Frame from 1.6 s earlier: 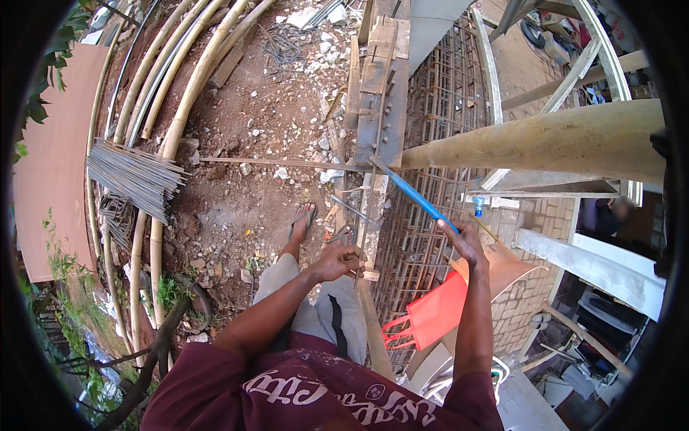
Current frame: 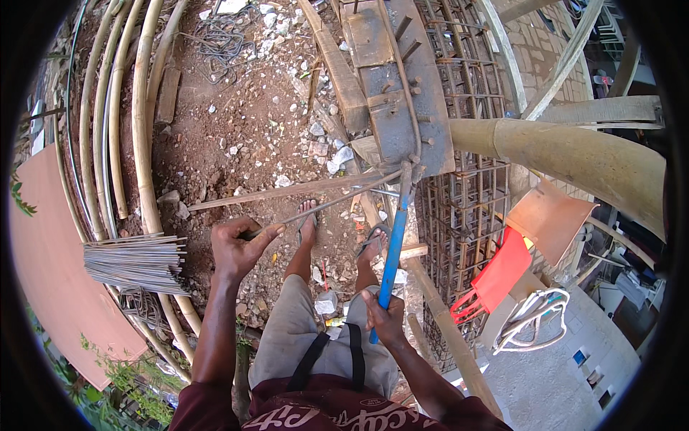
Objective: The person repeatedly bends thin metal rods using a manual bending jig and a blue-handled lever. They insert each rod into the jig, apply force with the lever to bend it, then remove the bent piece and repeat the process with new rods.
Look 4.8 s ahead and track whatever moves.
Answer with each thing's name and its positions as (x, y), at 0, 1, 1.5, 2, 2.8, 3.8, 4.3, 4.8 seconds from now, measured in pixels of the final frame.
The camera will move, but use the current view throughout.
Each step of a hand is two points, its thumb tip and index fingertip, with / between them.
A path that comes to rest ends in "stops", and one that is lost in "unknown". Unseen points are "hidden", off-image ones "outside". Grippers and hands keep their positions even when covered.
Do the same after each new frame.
blue-handled bending lever: (395, 246) (527, 255) (445, 193) (476, 210) (470, 194) (401, 239) (376, 236) (378, 241)
thin rusty metal rod: (417, 154) (490, 254) (405, 98) (396, 100) (398, 103) (411, 106) stops
left hand: (278, 228)/(260, 235) (152, 298)/(142, 267) (309, 113)/(284, 119) (299, 117)/(271, 128) (410, 252)/(423, 262) (316, 226)/(303, 230) (309, 192)/(289, 172) (319, 160)/(319, 100)
right hand: (363, 291)/(369, 311) (464, 294)/(489, 260) (425, 238)/(433, 221) (494, 234)/(503, 241) (491, 218)/(502, 220) (382, 296)/(388, 307) (327, 275)/(328, 294) (326, 274)/(325, 295)

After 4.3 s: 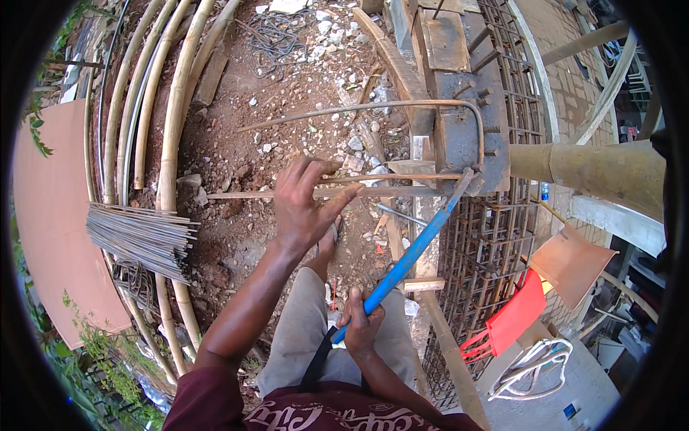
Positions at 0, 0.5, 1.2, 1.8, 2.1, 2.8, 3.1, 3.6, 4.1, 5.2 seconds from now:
blue-handled bending lever: (412, 254) (415, 259) (534, 306) (500, 290) (507, 244) (506, 221) (506, 227) (471, 257) (454, 259) (384, 245)
thin rusty metal rod: (479, 121) (480, 120) (470, 55) (435, 34) (431, 32) (429, 30) (435, 28) (446, 33) stops
left hand: (354, 192)/(338, 166) (371, 161)/(386, 95) (417, 148)/(434, 152) (408, 33)/(410, 57) (407, 23)/(402, 49) (406, 19)/(396, 46) (407, 20)/(398, 43) (415, 20)/(409, 43) (408, 18)/(401, 37) (406, 18)/(395, 42)
right hand: (352, 288)/(348, 309) (352, 287)/(346, 309) (461, 352)/(458, 374) (464, 349)/(462, 359) (526, 287)/(531, 294) (537, 252)/(549, 260) (530, 258)/(544, 273) (472, 304)/(473, 323) (456, 305)/(456, 325) (347, 284)/(350, 310)

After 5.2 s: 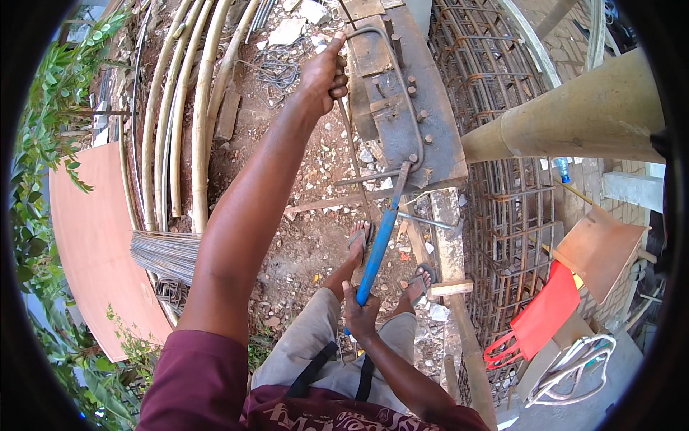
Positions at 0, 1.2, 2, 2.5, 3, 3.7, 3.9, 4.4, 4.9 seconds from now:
blue-handled bending lever: (378, 248) (433, 321) (503, 236) (509, 220) (447, 258) (430, 263) (407, 256) (369, 244) (452, 309)
thin rusty metal rod: (382, 34) (336, 134) (345, 115) (353, 112) (367, 106) (352, 106) (353, 105) (355, 113) (365, 145)
left hand: (342, 36)/(339, 61) (272, 173)/(282, 204) (278, 148)/(293, 167) (301, 117)/(294, 136) (311, 115)/(302, 130) (301, 117)/(287, 136) (299, 117)/(290, 134) (302, 124)/(297, 143) (319, 69)/(280, 96)
right hand: (343, 286)/(348, 310) (392, 342)/(390, 356) (529, 273)/(540, 282) (533, 252)/(550, 259) (443, 292)/(450, 317) (422, 317)/(428, 323) (388, 316)/(396, 326) (330, 279)/(339, 300) (412, 342)/(413, 361)

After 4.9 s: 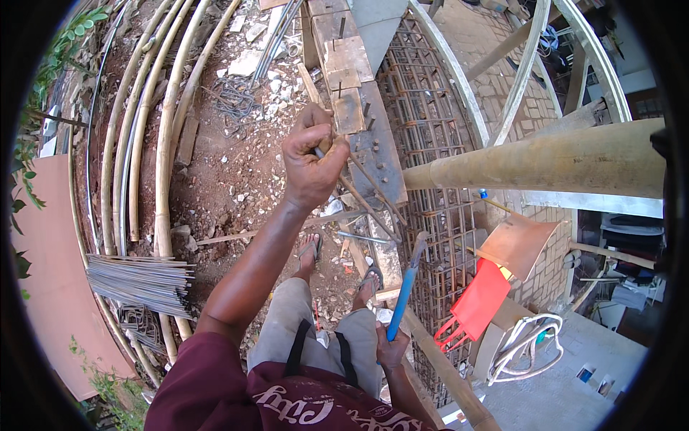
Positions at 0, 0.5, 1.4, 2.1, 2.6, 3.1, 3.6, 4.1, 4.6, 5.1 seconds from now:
blue-handled bending lever: (404, 295) (391, 300) (412, 272) (434, 229) (429, 241) (408, 259) (368, 269) (355, 254) (408, 289) (400, 290)
thin rusty metal rod: (366, 189) (368, 148) (369, 150) (362, 147) (368, 144) (373, 143) (362, 144) (368, 144) (246, 74) hidden
left hand: (341, 143)/(317, 156) (320, 108)/(313, 110) (337, 98)/(330, 109) (332, 96)/(319, 109) (336, 93)/(327, 105) (338, 94)/(329, 105) (323, 90)/(312, 105) (331, 99)/(328, 110) (177, 43)/(184, 54) (274, 68)/(272, 73)
right hand: (378, 324)/(382, 339) (362, 326)/(364, 341) (401, 312)/(409, 322) (461, 244)/(478, 248) (438, 261)/(454, 277) (410, 305)/(423, 318) (366, 318)/(375, 329) (340, 292)/(344, 305) (383, 323)/(384, 336) (386, 331)/(388, 345)

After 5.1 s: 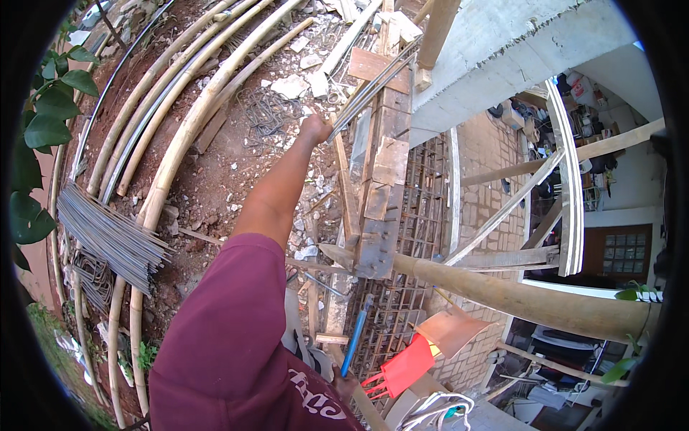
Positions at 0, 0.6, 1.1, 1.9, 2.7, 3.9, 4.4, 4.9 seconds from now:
blue-handled bending lever: (355, 338) (352, 349) (362, 360) (393, 308) (399, 295) (319, 309) (338, 314) (321, 307)
thin gray metal rod: (371, 86) (384, 201) (370, 257) stops
left hand: (331, 128)/(326, 129) (381, 226)/(384, 218) (357, 339)/(357, 322) (352, 341)/(345, 337) (352, 334)/(349, 337) (282, 254)/(271, 252) (297, 262)/(286, 256) (296, 254)/(284, 251)
right hand: (335, 366)/(333, 378) (337, 374)/(339, 383) (353, 380)/(355, 385) (403, 335)/(408, 343) (411, 314)/(418, 321) (292, 323)/(287, 335) (321, 332)/(318, 346) (305, 321)/(294, 334)

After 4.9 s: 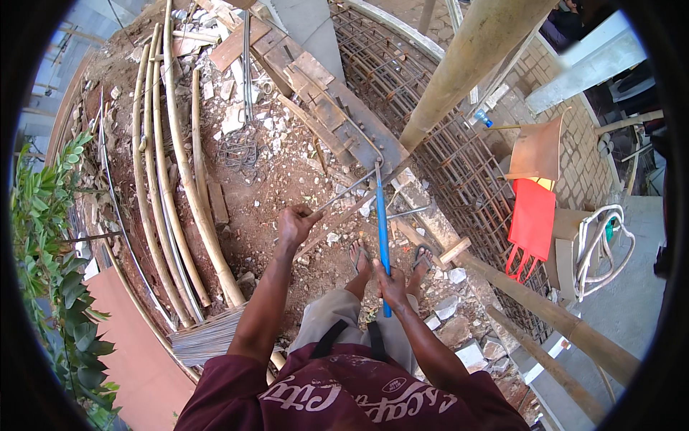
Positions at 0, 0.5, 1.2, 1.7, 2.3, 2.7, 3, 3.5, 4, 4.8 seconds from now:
blue-handled bending lever: (383, 237) (422, 225) (429, 199) (424, 183) (454, 180) (441, 161) (445, 171) (449, 174) (413, 216) (403, 230)
thin gray metal rod: (380, 158) (388, 160) (338, 140) (366, 135) (362, 139) (360, 138) (360, 137) (365, 137) (368, 140) (360, 140)
left hand: (322, 215)/(313, 222) (316, 233)/(305, 234) (271, 204)/(266, 205) (310, 170)/(302, 174) (310, 173)/(299, 183) (309, 173)/(295, 182) (307, 171)/(291, 179) (422, 235)/(428, 248) (347, 233)/(338, 239) (344, 235)/(333, 232)
right hand: (379, 261)/(383, 281) (419, 270)/(429, 271) (416, 226)/(423, 211) (422, 211)/(423, 203) (477, 189)/(485, 193) (470, 159)/(484, 162) (468, 175)/(483, 177) (464, 184)/(484, 188) (426, 243)/(435, 258) (409, 255)/(417, 269)

